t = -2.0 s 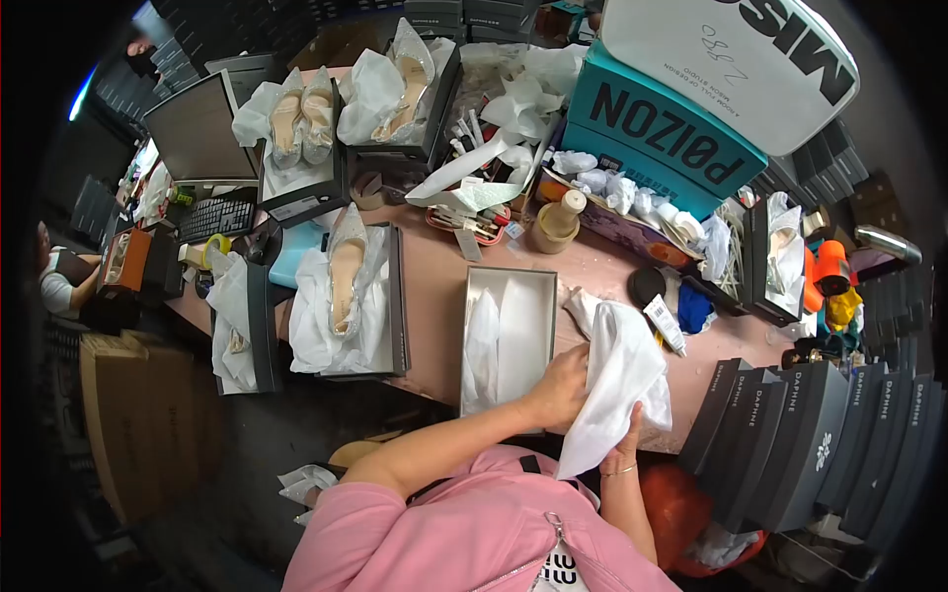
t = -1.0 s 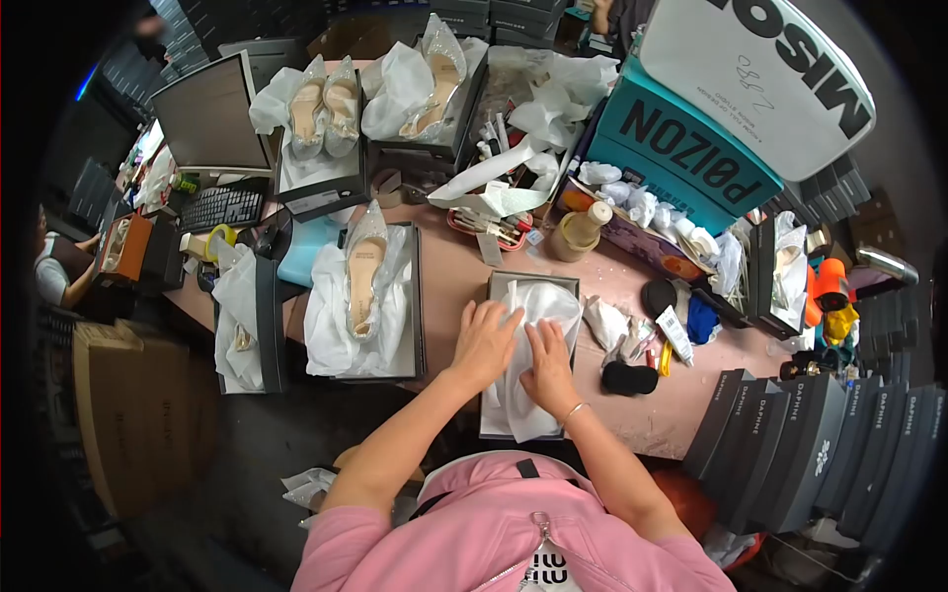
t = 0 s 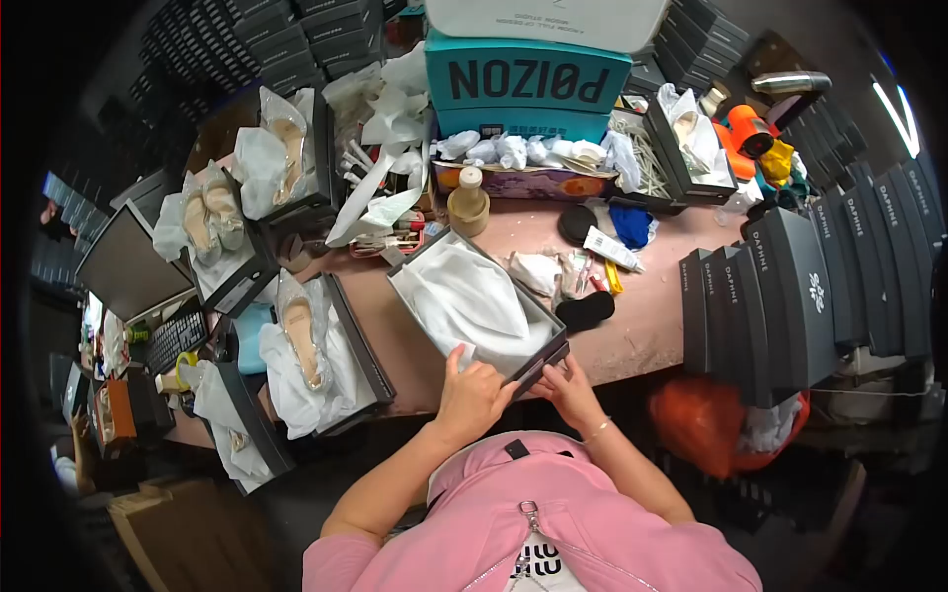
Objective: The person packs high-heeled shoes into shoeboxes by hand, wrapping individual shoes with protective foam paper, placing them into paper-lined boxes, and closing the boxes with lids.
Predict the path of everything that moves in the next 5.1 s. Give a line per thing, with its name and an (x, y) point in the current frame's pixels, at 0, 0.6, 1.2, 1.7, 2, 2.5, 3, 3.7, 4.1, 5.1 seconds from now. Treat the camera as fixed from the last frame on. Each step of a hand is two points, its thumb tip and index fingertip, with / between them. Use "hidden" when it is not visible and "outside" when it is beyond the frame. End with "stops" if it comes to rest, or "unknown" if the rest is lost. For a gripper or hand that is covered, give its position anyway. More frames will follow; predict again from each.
gray shoebox base: (477, 314) (477, 336) (396, 351) (435, 352) (469, 337) (805, 296) stops
gray shoebox lid with white logo: (542, 367) (549, 363) (439, 342) (436, 346) (471, 342) (852, 286) stops
shoe wrapped in white foam bag: (477, 308) (459, 318) hidden hidden hidden hidden hidden hidden hidden hidden
gray shoebox base: (692, 151) (692, 151) (692, 151) (692, 151) (692, 151) (692, 151) (692, 151) (679, 189) (489, 332) (447, 323)
glittery silver high-heeled shoe: (690, 136) (690, 136) (690, 136) (690, 136) (690, 136) (690, 136) (690, 136) (675, 186) (465, 346) (528, 306)
translucent white tissue sheet: hidden hidden hidden hidden hidden hidden hidden (703, 187) (442, 307) (408, 319)
left hand: (515, 387)/(497, 391) (501, 403)/(484, 402) (409, 392)/(388, 373) (408, 384)/(411, 376) (444, 379)/(443, 364) (724, 432)/(742, 394) (565, 382)/(560, 361) (576, 373)/(571, 352) (481, 375)/(448, 352) (365, 332)/(360, 322)
right hand: (545, 372)/(549, 346) (549, 352)/(551, 344) (486, 368)/(503, 324) (459, 350)/(471, 333) (522, 382)/(529, 320) (835, 345)/(853, 302) (715, 188)/(722, 205) (690, 252)/(680, 243) (540, 404)/(549, 378) (554, 358)/(554, 341)

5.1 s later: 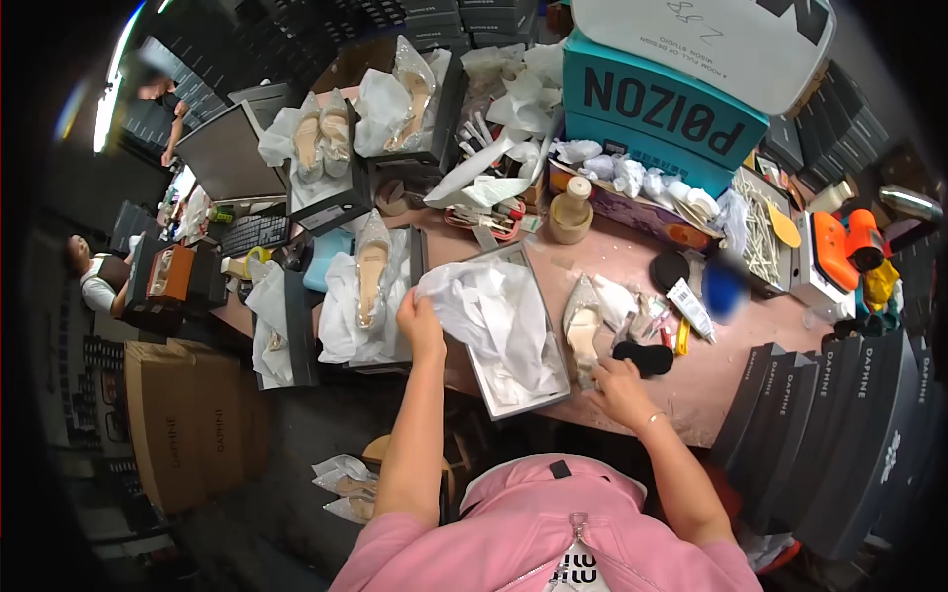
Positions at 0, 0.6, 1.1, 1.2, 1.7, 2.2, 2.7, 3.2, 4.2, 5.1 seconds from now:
glittery silver high-heeled shoe: (588, 333) (587, 313) (587, 313) (587, 313) (587, 313) (587, 313) (587, 313) (609, 340) (548, 444) (525, 439)
translucent white tissue sheet: (471, 300) (437, 332) (498, 360) (515, 356) (525, 381) (512, 383) (575, 382) (725, 343) (507, 345) (525, 373)
left hand: (427, 296)/(426, 286) (350, 350)/(349, 321) (407, 342)/(409, 338) (430, 351)/(432, 345) (418, 355)/(427, 357) (410, 372)/(433, 360) (463, 346)/(499, 331) (612, 349)/(597, 342) (522, 386)/(522, 364) (524, 430)/(538, 399)
right hand: (589, 393)/(597, 377) (504, 375)/(513, 369) (611, 371)/(613, 352) (614, 356)/(615, 344) (664, 377)/(655, 365) (530, 394)/(520, 365) (600, 389)/(598, 326) (731, 372)/(726, 369) (583, 382)/(585, 376) (616, 397)/(606, 377)

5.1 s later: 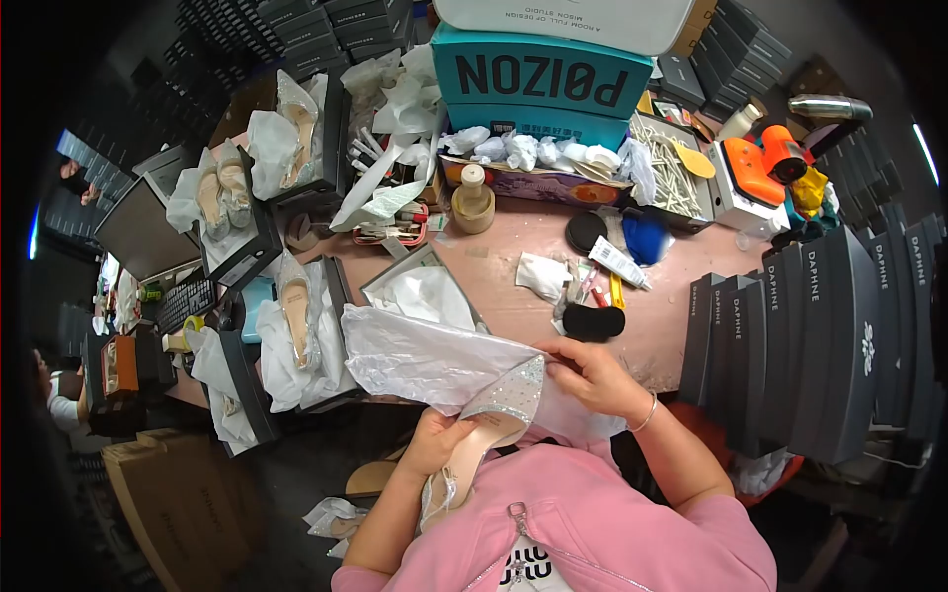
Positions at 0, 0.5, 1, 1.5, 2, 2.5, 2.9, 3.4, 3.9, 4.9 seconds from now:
glittery silver high-heeled shoe: (481, 434) (469, 435) (438, 426) (435, 424) (486, 389) (487, 390) (489, 371) (503, 381) (506, 390) (499, 381)
translucent white tissue sheet: (459, 370) (447, 395) (481, 372) (482, 375) (472, 339) (472, 346) (462, 318) (471, 329) (470, 333) (487, 313)
left hand: (476, 425)/(482, 392) (457, 421)/(463, 390) (433, 391)/(440, 353) (438, 389)/(430, 348) (457, 367)/(454, 346) (473, 358)/(455, 326) (471, 345)/(449, 317) (479, 359)/(438, 319) (469, 359)/(436, 323) (469, 347)/(459, 304)
right hand: (554, 368)/(538, 353) (547, 393)/(525, 321) (473, 412)/(465, 399) (511, 349)/(517, 351) (459, 377)/(464, 367) (494, 406)/(481, 385) (476, 333)/(473, 291) (492, 348)/(485, 300) (501, 360)/(484, 318) (521, 344)/(506, 302)

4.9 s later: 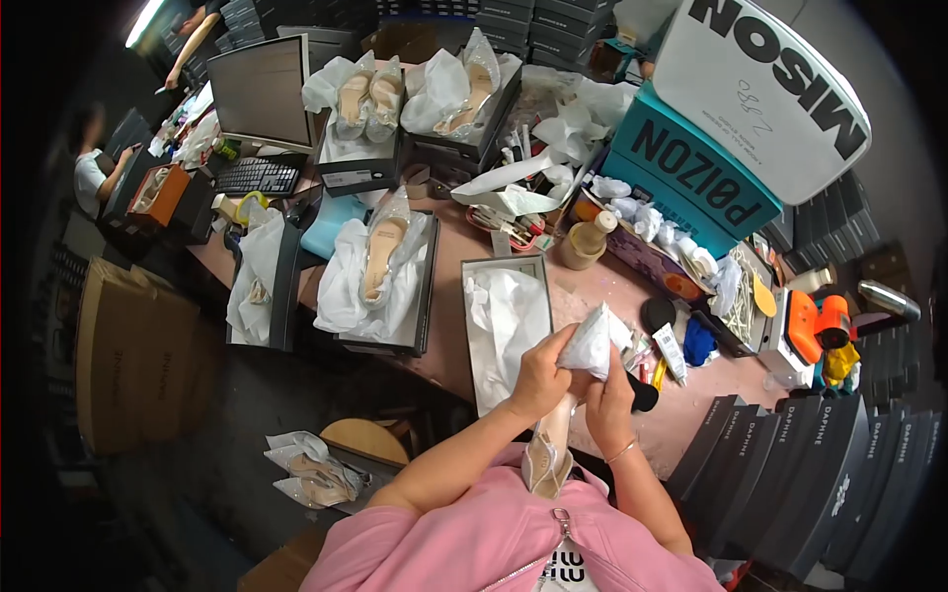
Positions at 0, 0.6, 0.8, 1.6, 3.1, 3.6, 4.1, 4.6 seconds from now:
glittery silver high-heeled shoe: (567, 403) (555, 341) (609, 347) (647, 366) (640, 544) (601, 488) (624, 419) (534, 343)
translucent white tissue sheet: (590, 342) (542, 289) (603, 314) (618, 315) (591, 487) hidden hidden hidden
white foam shoe bag: (508, 318) (508, 318) (509, 335) (537, 343) (562, 385) (562, 444) (618, 403) (531, 341)
left hand: (561, 362)/(573, 323) (534, 324)/(524, 294) (491, 400)/(484, 383) (502, 307)/(503, 311) (574, 416)/(568, 403) (555, 476)/(557, 463) (596, 514)/(622, 510) (502, 376)/(503, 356)
right hand: (600, 380)/(609, 340) (565, 428)/(568, 389) (607, 402)/(608, 386) (668, 406)/(644, 394) (691, 526)/(646, 527) (653, 473)/(611, 463) (623, 435)/(599, 406) (520, 425)/(526, 383)

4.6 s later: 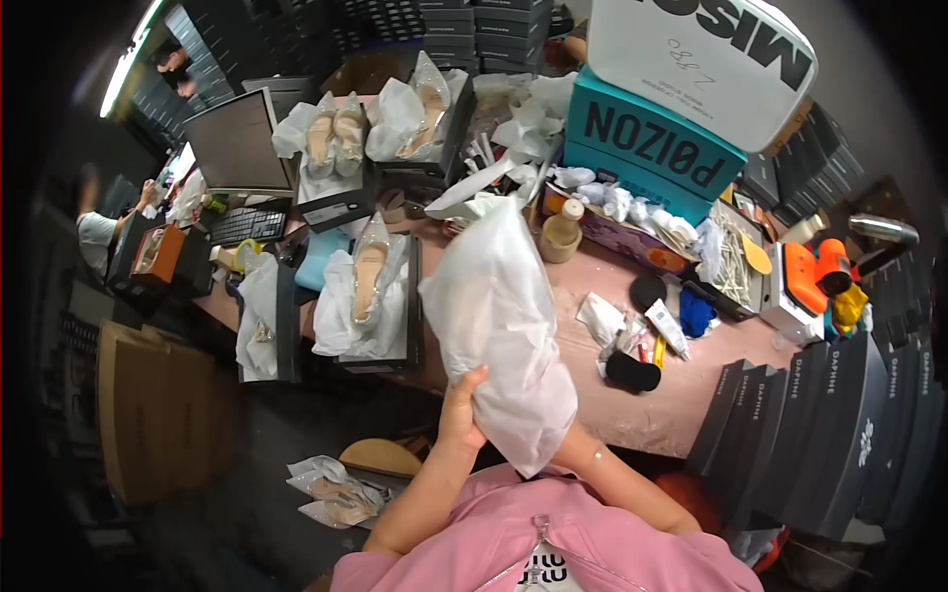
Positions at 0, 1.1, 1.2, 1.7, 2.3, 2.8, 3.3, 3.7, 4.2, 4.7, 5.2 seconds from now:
glittery silver high-heeled shoe: (501, 333) (617, 331) (617, 331) (617, 331) (603, 304) (486, 365) hidden hidden hidden hidden hidden
white foam shoe bag: (501, 333) (617, 331) (617, 331) (617, 331) (603, 304) (486, 365) hidden hidden hidden hidden hidden
shoe wrapped in white foam bag: hidden (509, 319) (572, 325) (676, 374) (672, 382) (672, 382) (705, 373) (683, 395) (507, 302) (490, 313) (510, 326)
white foam divider sheet: hidden hidden (494, 329) (496, 330) (374, 268) (474, 318) (502, 341) (515, 335) hidden hidden hidden
left hand: (482, 371)/(485, 354) (524, 367)/(524, 355) (576, 374)/(570, 357) (496, 350)/(521, 334) (387, 272)/(394, 262) (491, 361)/(504, 352) (508, 353)/(492, 351) (554, 341)/(555, 319) (497, 309)/(510, 306) (504, 328)/(497, 324) (516, 415)/(509, 413)
right hand: (510, 417)/(508, 376) (524, 346)/(551, 309) (570, 341)/(588, 310) (675, 374)/(708, 357) (604, 349)/(592, 345) (488, 408)/(495, 367) (684, 385)/(699, 375) (693, 419)/(699, 413) (525, 349)/(528, 315) (507, 322)/(509, 298) (550, 410)/(560, 388)

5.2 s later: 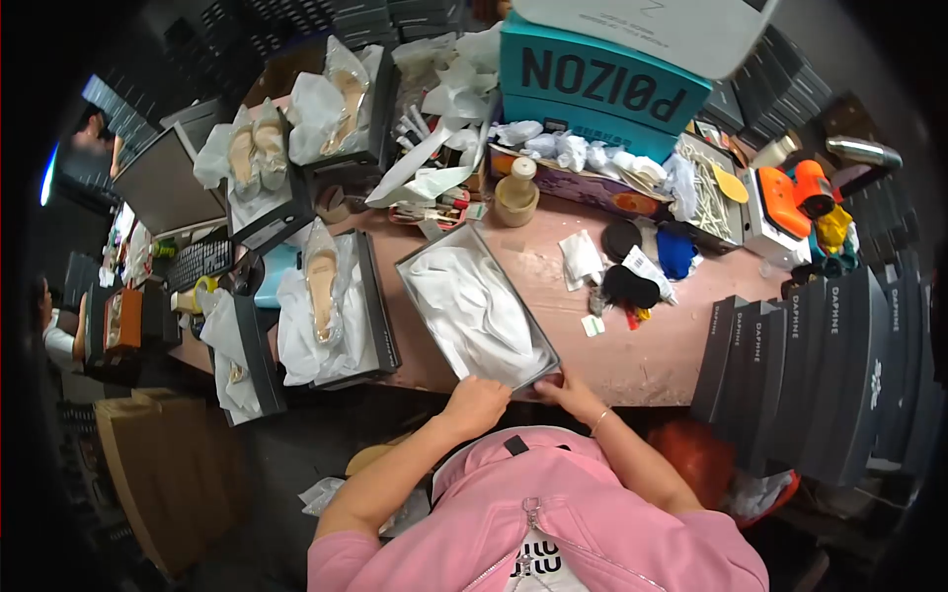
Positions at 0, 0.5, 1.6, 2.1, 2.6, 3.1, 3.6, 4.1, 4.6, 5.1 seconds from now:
gray shoebox base: (477, 312) (491, 348) (444, 339) (475, 326) (717, 292) (864, 372) stops
gray shoebox lid with white logo: (545, 385) (570, 362) (493, 323) (465, 322) (712, 270) (906, 374) stops
shoe wrapped in white foam bag: (477, 314) (484, 337) hidden hidden hidden hidden hidden hidden hidden hidden
gray shoebox base: (344, 115) (344, 115) (344, 115) (344, 115) (344, 115) (344, 115) (344, 115) (350, 125) (443, 250) (495, 321)
beige high-heeled shoe in clear plastic: (347, 98) (347, 98) (347, 98) (347, 98) (347, 98) (347, 98) (347, 98) (350, 91) (478, 223) (518, 307)
beige high-heeled shoe in clear plastic: hidden hidden hidden hidden hidden hidden hidden hidden (417, 150) (461, 266)
white foam shoe bag: (314, 114) (314, 114) (314, 114) (314, 114) (314, 114) (314, 114) (314, 114) (311, 111) (392, 276) (468, 353)
left hand: (505, 402)/(498, 400) (489, 435)/(469, 431) (436, 349)/(422, 334) (441, 339)/(442, 338) (671, 352)/(692, 338) (744, 421)/(749, 389) (313, 451)/(322, 438) (317, 432)/(323, 422) (392, 410)/(386, 331) (440, 375)/(440, 357)
right hand: (540, 386)/(546, 360) (570, 345)/(571, 343) (528, 338)/(555, 300) (491, 311)/(512, 302) (708, 410)/(700, 376) (669, 395)/(659, 384) (363, 153)/(372, 146) (371, 135)/(377, 130) (549, 324)/(540, 284) (537, 412)/(521, 375)

